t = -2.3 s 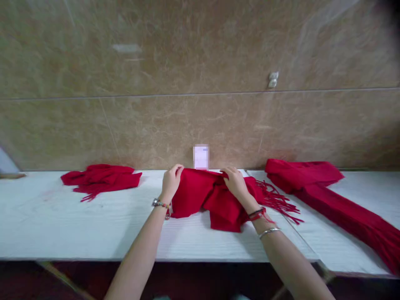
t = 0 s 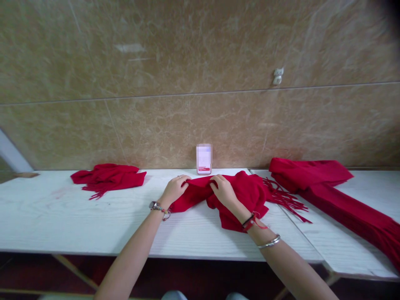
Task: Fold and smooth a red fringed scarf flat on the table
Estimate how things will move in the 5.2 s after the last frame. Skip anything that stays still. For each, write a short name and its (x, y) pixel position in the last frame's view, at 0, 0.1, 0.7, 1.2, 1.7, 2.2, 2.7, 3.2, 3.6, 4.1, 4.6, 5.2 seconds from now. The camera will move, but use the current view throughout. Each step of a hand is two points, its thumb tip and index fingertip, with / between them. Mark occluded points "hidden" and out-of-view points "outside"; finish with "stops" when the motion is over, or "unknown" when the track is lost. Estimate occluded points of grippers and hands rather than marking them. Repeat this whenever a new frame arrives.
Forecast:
red fringed scarf: (216, 195) (215, 194) (213, 195) (212, 191) (212, 190) (210, 191) (209, 197) (208, 188) (206, 194) (213, 189) (204, 191) (207, 179)
left hand: (187, 183)/(192, 181) (185, 179)/(189, 179) (191, 180)/(194, 182) (167, 170)/(168, 169) (178, 176)/(185, 175) (196, 198)/(204, 182) (159, 177)/(168, 167) (179, 196)/(189, 192) (188, 182)/(191, 186) (175, 169)/(174, 178) (181, 175)/(181, 169) (153, 167)/(157, 163)
right hand: (213, 183)/(209, 182) (215, 181)/(211, 179) (217, 183)/(207, 181) (211, 187)/(203, 183) (211, 185)/(207, 183) (212, 185)/(207, 183) (212, 183)/(208, 182) (203, 210)/(196, 204) (210, 189)/(203, 187) (200, 198)/(193, 182) (211, 190)/(200, 180) (258, 170)/(252, 158)

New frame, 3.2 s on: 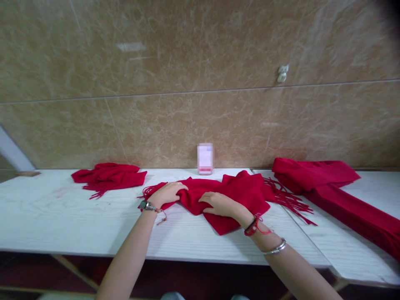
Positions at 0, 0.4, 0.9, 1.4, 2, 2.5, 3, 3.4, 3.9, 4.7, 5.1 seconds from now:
red fringed scarf: (209, 188) (207, 194) (215, 190) (205, 191) (208, 179) (212, 185) (215, 185) (209, 191) stops
left hand: (180, 196)/(190, 192) (188, 182)/(191, 186) (175, 169)/(174, 178) (181, 175)/(182, 169) (153, 167)/(157, 163) (173, 172)/(179, 175) (177, 175)/(181, 180) (178, 181)/(185, 168) (193, 184)/(197, 183) (186, 178)/(191, 177) (188, 183)/(195, 173)
right hand: (204, 211)/(197, 204) (211, 189)/(204, 187) (201, 198)/(194, 182) (212, 190)/(201, 180) (261, 171)/(254, 158) (272, 172)/(266, 166) (195, 197)/(193, 187) (211, 184)/(205, 180) (211, 185)/(205, 182) (218, 185)/(207, 180) (218, 184)/(207, 180)

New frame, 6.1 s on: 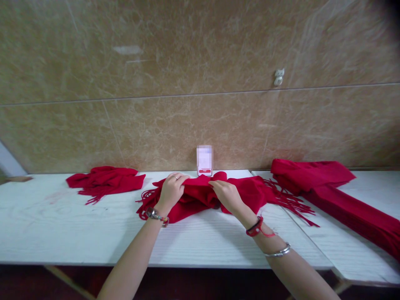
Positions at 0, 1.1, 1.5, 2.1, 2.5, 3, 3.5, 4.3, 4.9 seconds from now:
left hand: (181, 183)/(191, 179) (175, 175)/(179, 175) (196, 190)/(201, 189) (189, 194)/(201, 183) (186, 189)/(195, 183) (180, 179)/(180, 164) (185, 184)/(194, 180) (187, 181)/(194, 179) (192, 188)/(196, 175)
right hand: (213, 186)/(208, 185) (218, 188)/(210, 184) (219, 190)/(207, 185) (215, 186)/(208, 180) (211, 191)/(202, 178) (225, 183)/(215, 174) (226, 186)/(213, 176) (224, 184)/(214, 176) (222, 183)/(212, 177)

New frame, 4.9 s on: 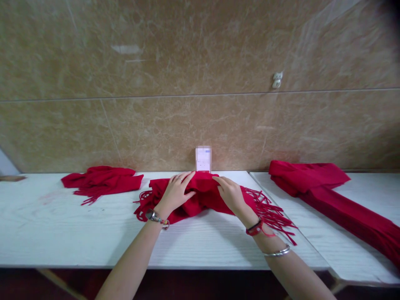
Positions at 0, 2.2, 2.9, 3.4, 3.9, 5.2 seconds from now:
red fringed scarf: (206, 195) (201, 206) (192, 204) (189, 208) (187, 216) (184, 218)
left hand: (191, 189)/(196, 176) (169, 199)/(172, 194) (150, 196)/(147, 187) (174, 194)/(171, 183) (173, 192)/(168, 189) (189, 192)/(188, 185)

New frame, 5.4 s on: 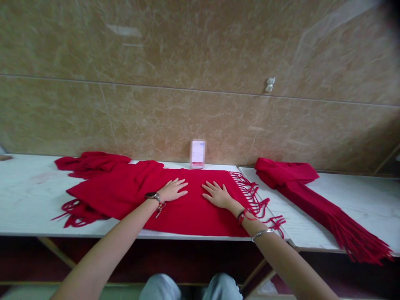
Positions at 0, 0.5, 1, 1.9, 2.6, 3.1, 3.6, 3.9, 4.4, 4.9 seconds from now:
red fringed scarf: (175, 207) (176, 203) (176, 202) (176, 203) (176, 203) (176, 203) (179, 202) (182, 201) (175, 201) (176, 204)
left hand: (185, 190)/(187, 183) (177, 188)/(179, 180) stops
right hand: (202, 196)/(201, 186) (191, 190)/(193, 179) unknown

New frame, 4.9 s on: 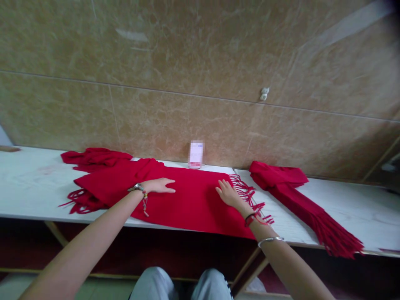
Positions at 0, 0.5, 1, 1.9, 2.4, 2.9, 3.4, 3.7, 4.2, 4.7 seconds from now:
left hand: (174, 192)/(176, 181) (179, 183)/(178, 177) (182, 176)/(181, 173) (182, 175)/(181, 171) (182, 175)/(180, 171) (182, 175)/(180, 170) (179, 173)/(178, 171) (178, 174)/(177, 171) (181, 182)/(181, 176) (181, 181)/(181, 176)
right hand: (213, 189)/(212, 182) (196, 189)/(196, 182) (202, 180)/(204, 174) unknown

